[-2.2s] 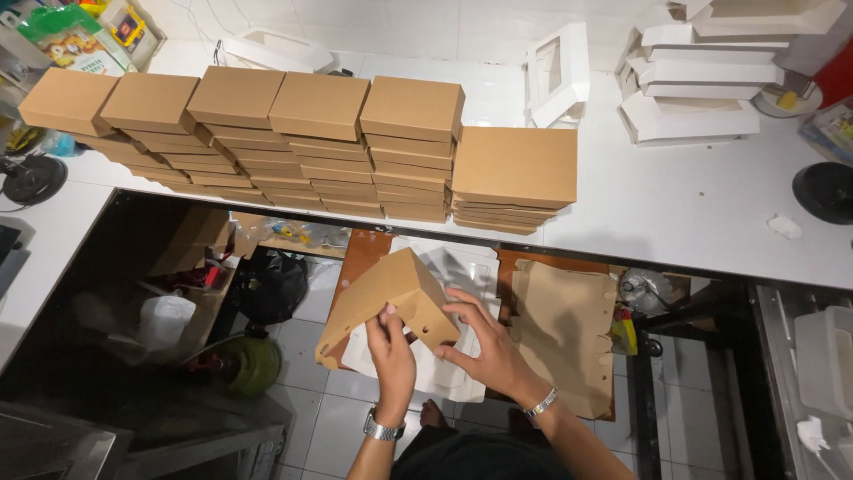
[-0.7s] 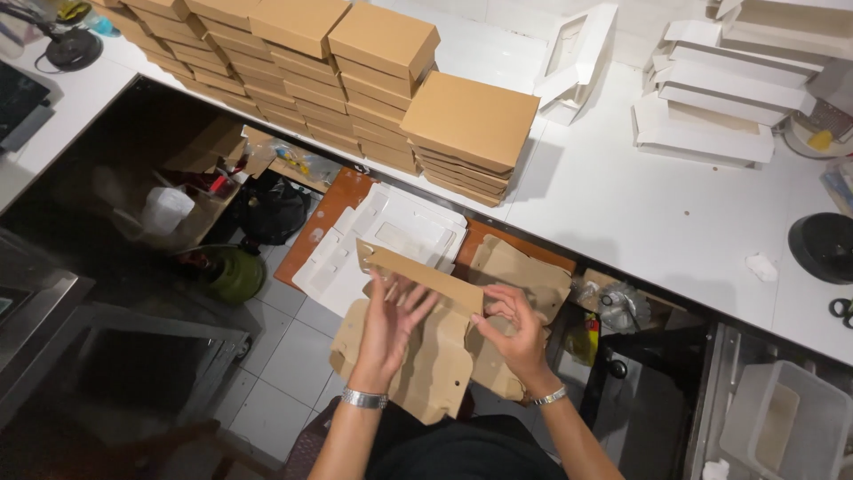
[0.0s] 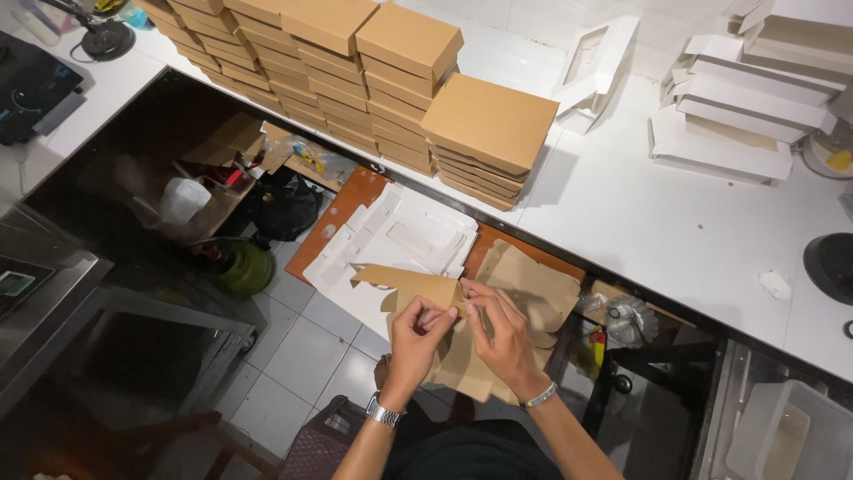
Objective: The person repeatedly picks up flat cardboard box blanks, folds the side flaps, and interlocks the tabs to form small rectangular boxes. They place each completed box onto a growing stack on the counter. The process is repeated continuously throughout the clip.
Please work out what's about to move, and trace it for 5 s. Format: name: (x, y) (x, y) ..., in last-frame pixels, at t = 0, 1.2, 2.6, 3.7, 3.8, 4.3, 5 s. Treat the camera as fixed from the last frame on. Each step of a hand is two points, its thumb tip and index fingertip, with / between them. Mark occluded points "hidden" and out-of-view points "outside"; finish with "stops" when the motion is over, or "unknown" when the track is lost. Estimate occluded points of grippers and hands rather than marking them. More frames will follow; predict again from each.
brown cardboard box: (437, 327) (393, 262) (527, 322) (505, 322) (508, 321) (511, 318) (501, 313)
brown cardboard box: (489, 123) (489, 123) (489, 123) (489, 123) (489, 123) (489, 123) (481, 104)
left hand: (452, 312)/(445, 311) (397, 295)/(387, 297) (413, 261)/(432, 276) (442, 334)/(437, 331) (441, 333)/(438, 325) (462, 391)/(460, 363) (423, 307)/(431, 307)
right hand: (468, 303)/(465, 306) (428, 258)/(423, 263) (493, 391)/(502, 375) (526, 382)/(531, 380) (528, 383)/(532, 379) (510, 389)/(513, 353) (481, 154)/(498, 66)

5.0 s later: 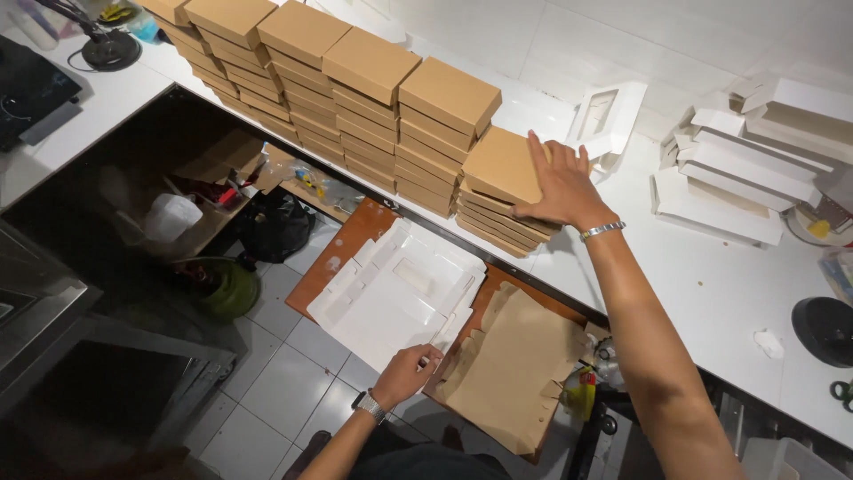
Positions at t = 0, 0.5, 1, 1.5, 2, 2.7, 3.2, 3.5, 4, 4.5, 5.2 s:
brown cardboard box: (513, 168) (450, 303) (405, 324) (364, 319) (384, 282) (389, 266) (351, 280) (342, 299) (357, 288) (360, 236) (362, 286)
left hand: (437, 360)/(443, 359) (440, 339)/(411, 255) (320, 331)/(353, 283) (363, 266)/(371, 251) (358, 257)/(364, 248) (363, 258)/(367, 253) (319, 228)/(326, 230) (291, 216)/(284, 209) (374, 270)/(378, 281) (336, 243)/(337, 259) (388, 285)/(398, 280)
right hand: (510, 215)/(532, 133) (445, 354)/(455, 284) (472, 307)/(467, 303) (420, 281)/(414, 271) (377, 267)/(379, 265) (389, 266)/(386, 277) (417, 275)/(431, 270) (420, 275)/(436, 269) (383, 273)/(385, 269) (373, 286)/(416, 258) (393, 295)/(410, 264)

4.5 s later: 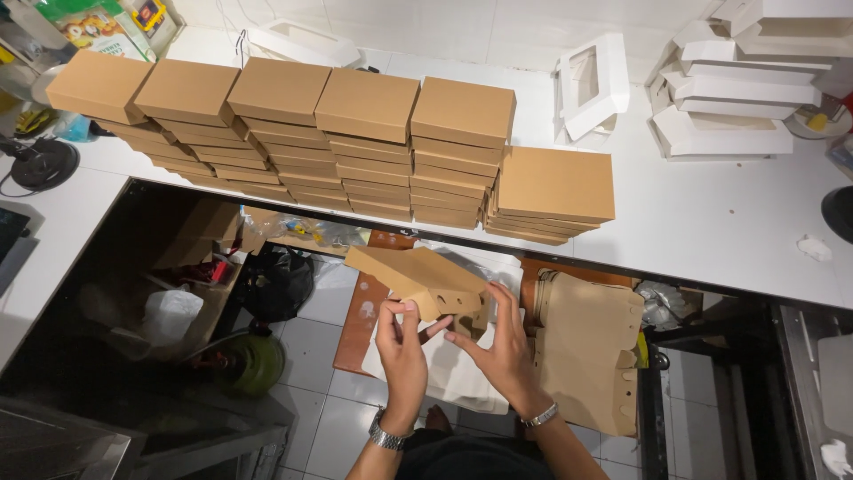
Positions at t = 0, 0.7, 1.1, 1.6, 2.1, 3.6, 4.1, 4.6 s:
brown cardboard box: (426, 287) (442, 335) (483, 339) (496, 328) (514, 325) (553, 352) (600, 391) (580, 342)
left hand: (410, 304)/(416, 320) (464, 324)/(468, 312) (527, 325)/(522, 314) (546, 327)/(527, 304) (539, 325)/(511, 309) (492, 349)/(494, 347) (600, 361)/(580, 358) (574, 355)/(578, 368)
right hand: (453, 331)/(485, 286) (482, 335)/(485, 296) (533, 332)/(542, 310) (573, 330)/(575, 337) (581, 370)/(587, 342) (624, 367)/(608, 330) (651, 336)/(638, 340) (629, 362)/(623, 331)

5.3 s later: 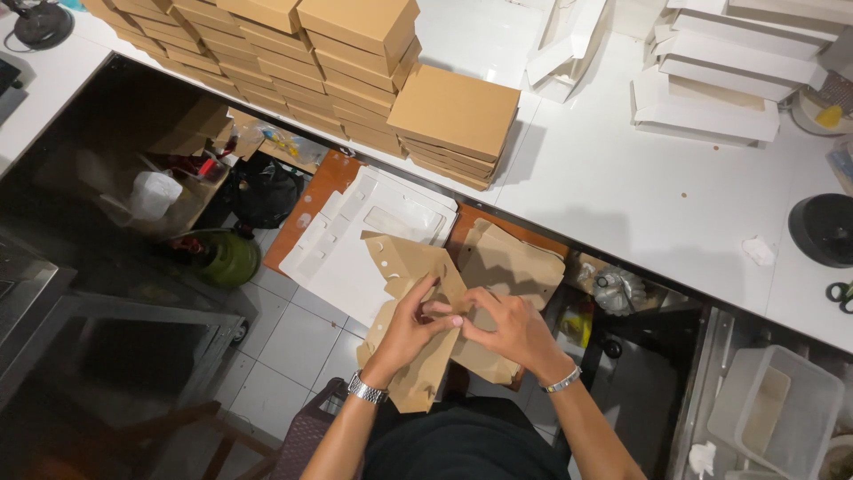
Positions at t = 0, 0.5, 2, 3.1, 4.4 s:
brown cardboard box: (420, 320) (446, 337) (430, 299) (480, 323) (493, 307)
left hand: (464, 323)/(441, 272) (466, 316)/(456, 319) (365, 258)/(368, 256) (434, 260)/(413, 261) (436, 333)/(428, 327)
right hand: (458, 316)/(464, 308) (488, 304)/(489, 313) (507, 358)/(494, 349) (517, 323)/(523, 319) (529, 342)/(531, 334)

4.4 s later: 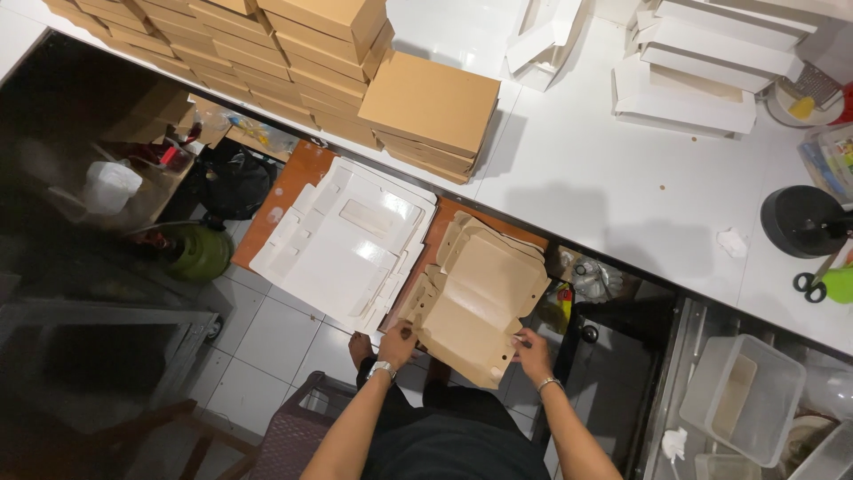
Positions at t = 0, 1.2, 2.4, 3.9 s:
brown cardboard box: (476, 304) (484, 300) (476, 295) (488, 280)
brown cardboard box: (429, 104) (429, 104) (429, 104) (320, 263)
left hand: (419, 332)/(411, 325) (420, 330)/(414, 326) (415, 334)/(420, 318) (304, 270)/(320, 214)
right hand: (512, 337)/(514, 329) (519, 333)/(518, 328) (470, 374)/(477, 326) (284, 283)/(336, 225)

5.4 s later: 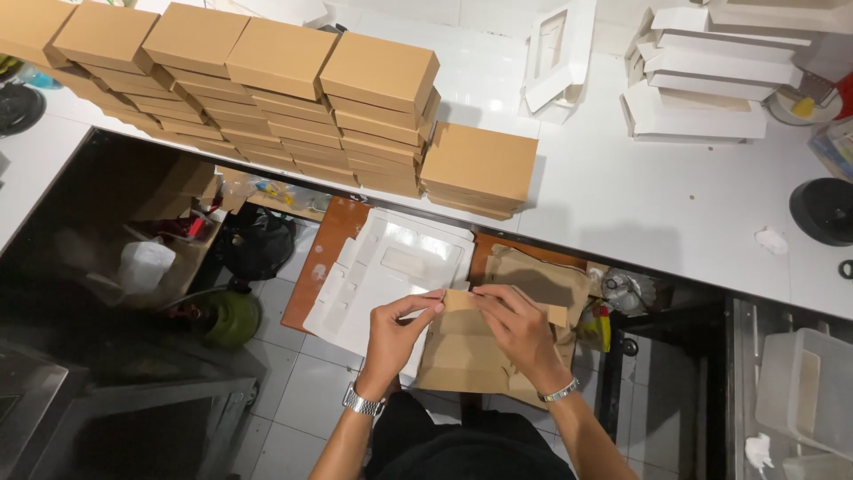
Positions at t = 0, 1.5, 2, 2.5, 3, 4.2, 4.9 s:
brown cardboard box: (480, 340) (493, 340) (486, 350) (432, 264) (432, 319) (456, 322) (444, 300)
left hand: (445, 307)/(446, 301) (428, 316)/(421, 329) (479, 316)/(481, 331) (424, 311)/(428, 336) (471, 318)/(452, 313) (474, 332)/(468, 345) (384, 295)/(401, 298)
right hand: (482, 302)/(466, 299) (522, 296)/(523, 289) (518, 311)/(515, 314) (468, 336)/(503, 277) (488, 315)/(491, 312) (512, 329)/(506, 312) (493, 314)/(508, 269)

